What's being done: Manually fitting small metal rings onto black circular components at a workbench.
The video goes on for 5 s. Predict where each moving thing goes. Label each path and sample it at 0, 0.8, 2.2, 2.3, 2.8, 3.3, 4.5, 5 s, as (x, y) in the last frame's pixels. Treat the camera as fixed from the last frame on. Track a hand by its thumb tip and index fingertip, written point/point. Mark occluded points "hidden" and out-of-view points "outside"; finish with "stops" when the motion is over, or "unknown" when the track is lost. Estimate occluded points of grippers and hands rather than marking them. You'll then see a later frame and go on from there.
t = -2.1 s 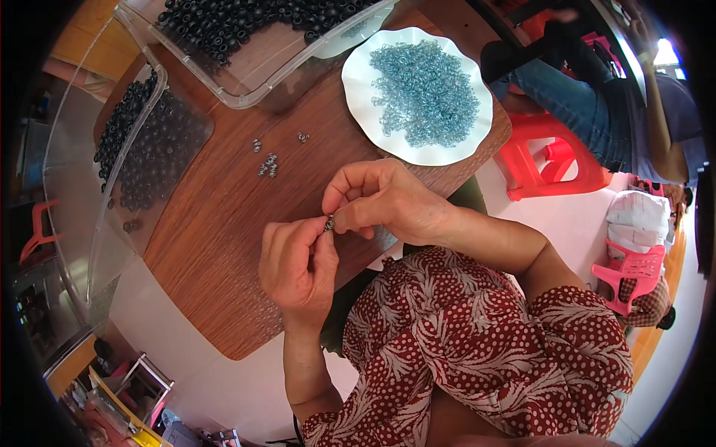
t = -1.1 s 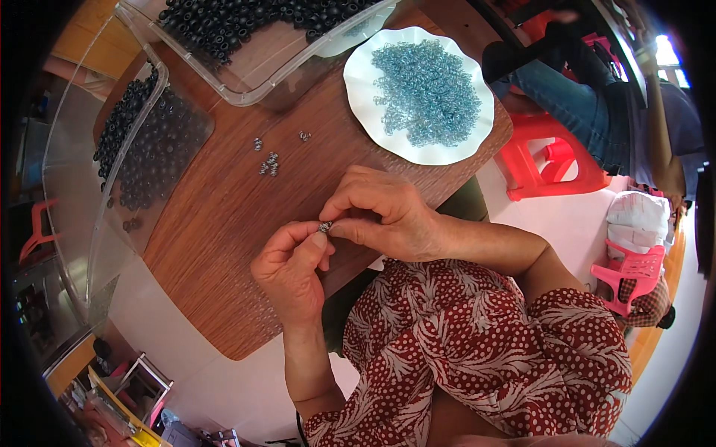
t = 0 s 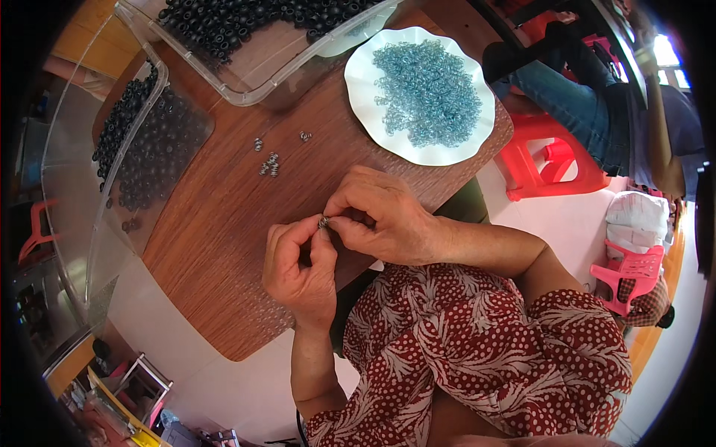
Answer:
tangled small metal rings: (323, 222) (322, 225) (320, 223) (319, 222) (316, 176) (316, 186) (318, 203) (317, 206)
left hand: (321, 228)/(318, 219) (317, 229)/(313, 222) (318, 229)/(304, 208) (318, 227)/(303, 205) (306, 222)/(286, 194) (312, 204)/(303, 185) (316, 211)/(311, 195) (316, 210)/(310, 203)
right hand: (339, 220)/(338, 212) (333, 222)/(336, 225) (339, 219)/(332, 213) (339, 216)/(332, 210) (347, 182)/(328, 168) (335, 185)/(329, 177) (331, 199)/(328, 200) (330, 200)/(327, 204)

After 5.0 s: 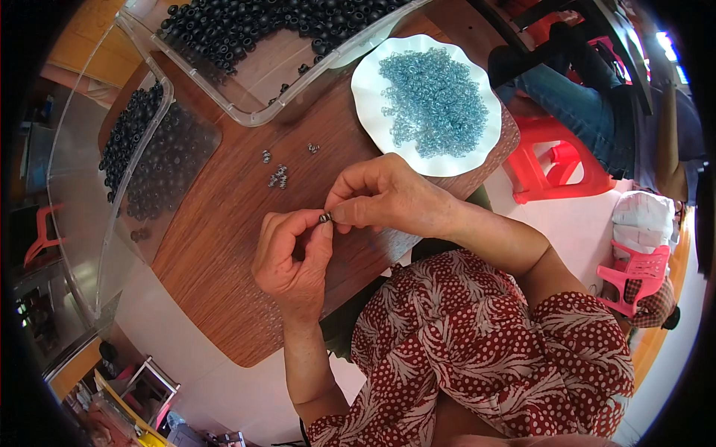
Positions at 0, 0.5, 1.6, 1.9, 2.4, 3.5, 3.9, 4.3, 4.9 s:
tangled small metal rings: (324, 218) (322, 224) (317, 201) (315, 205) (305, 197) (322, 187) stops
tangled small metal rings: (313, 148) (313, 148) (313, 148) (313, 148) (313, 148) (307, 154) (304, 157) (296, 190) (298, 202)
left hand: (324, 222)/(318, 216) (325, 229)/(318, 220) (315, 209)/(309, 208) (310, 209)/(305, 206) (305, 205)/(300, 200) (284, 215)/(283, 205) (285, 213)/(283, 203) (295, 201)/(289, 192) (294, 206)/(297, 199)
right hand: (337, 213)/(334, 216) (339, 222)/(334, 214) (344, 195)/(344, 184) (348, 190)/(337, 180) (349, 200)/(334, 188) (336, 156)/(328, 143) (324, 153)/(322, 150) (321, 186)/(317, 174) (318, 195)/(319, 184)

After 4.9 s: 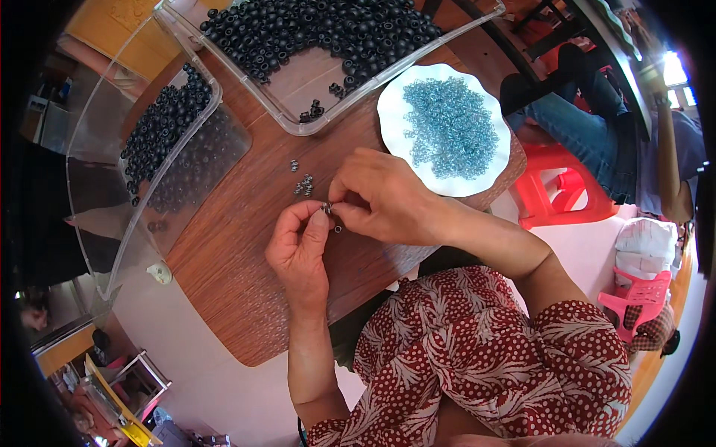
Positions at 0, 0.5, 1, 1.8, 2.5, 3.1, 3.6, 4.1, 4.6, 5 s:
tangled small metal rings: (294, 165) (294, 165) (294, 165) (309, 230) (323, 232) stops
left hand: (318, 212)/(321, 207) (319, 214)/(314, 209) (275, 192)/(270, 186) (303, 233)/(300, 224) (326, 234)/(314, 234) (315, 231)/(307, 229) (321, 235)/(316, 232) stops
right hand: (342, 204)/(344, 194) (357, 175)/(355, 168) (336, 161)/(333, 156) (324, 230)/(312, 213) (333, 238)/(331, 221) (331, 237)/(328, 231) (334, 232)/(337, 218) (335, 227)/(334, 234) (332, 227)/(337, 239) (331, 218)/(337, 237)

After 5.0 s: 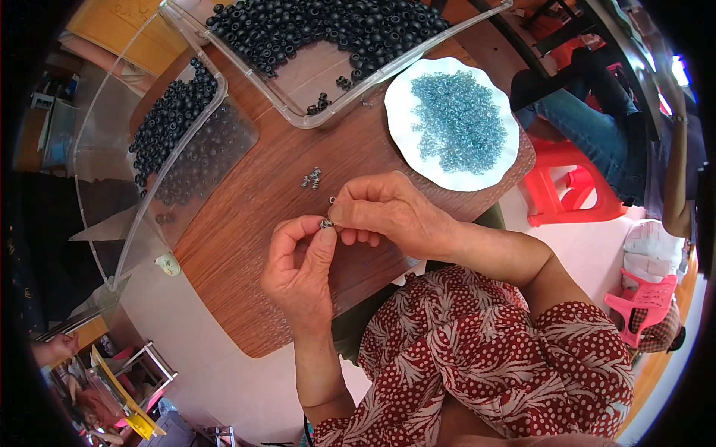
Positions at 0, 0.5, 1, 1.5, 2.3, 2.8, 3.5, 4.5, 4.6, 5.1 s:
tangled small metal rings: (326, 223) (326, 226) (333, 230) (333, 230) (335, 241) (333, 226) (336, 229) stops
left hand: (328, 231)/(319, 224) (329, 232)/(319, 227) (340, 237)/(326, 228) (338, 236)/(327, 233) (335, 244)/(327, 236) (328, 232)/(320, 222) (334, 239)/(326, 231) (333, 241)/(318, 235) (330, 242)/(317, 233) (323, 236)/(322, 224)
right hand: (337, 211)/(343, 230) (337, 219)/(340, 224) (336, 220)/(348, 231) (341, 229)/(343, 225) (351, 243)/(346, 230) (349, 231)/(341, 217) (350, 228)/(348, 217) (348, 234)/(344, 222) stops

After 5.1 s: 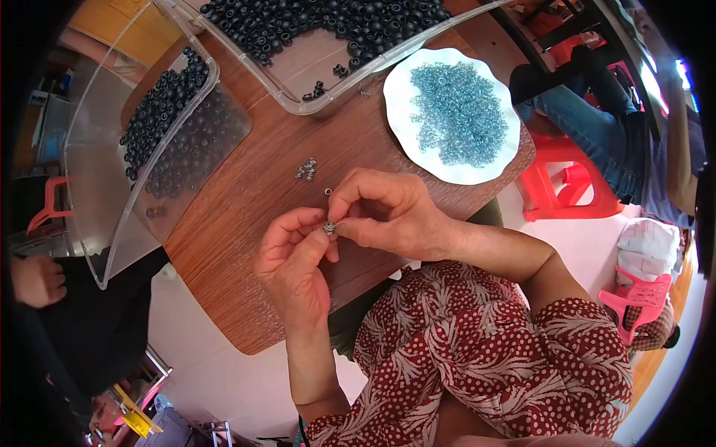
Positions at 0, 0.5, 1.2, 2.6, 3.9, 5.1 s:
left hand: (318, 229)/(318, 217) (322, 231)/(318, 219) (320, 233)/(320, 221) (321, 238)/(310, 219) (327, 249)/(303, 227) (324, 243)/(300, 218)
right hand: (342, 230)/(340, 220) (342, 230)/(338, 218) (344, 234)/(340, 221) (343, 236)/(337, 230) (337, 248)/(334, 234) (334, 231)/(329, 230)

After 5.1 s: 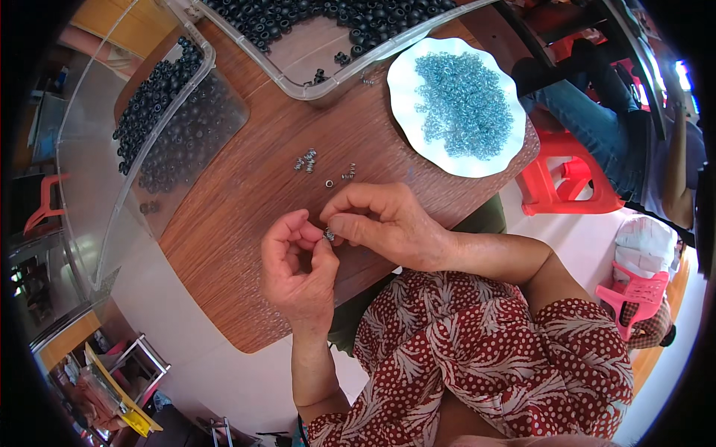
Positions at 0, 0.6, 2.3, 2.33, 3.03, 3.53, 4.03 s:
left hand: (325, 238)/(299, 212) (329, 242)/(303, 213) (333, 237)/(321, 222) (334, 237)/(322, 223) (319, 238)/(313, 226) (324, 236)/(316, 227) (335, 240)/(330, 233)
right hand: (336, 226)/(330, 225) (332, 220)/(337, 237) (349, 233)/(344, 220) (349, 235)/(345, 220) (345, 234)/(345, 228) (339, 240)/(343, 228) (348, 233)/(350, 232)

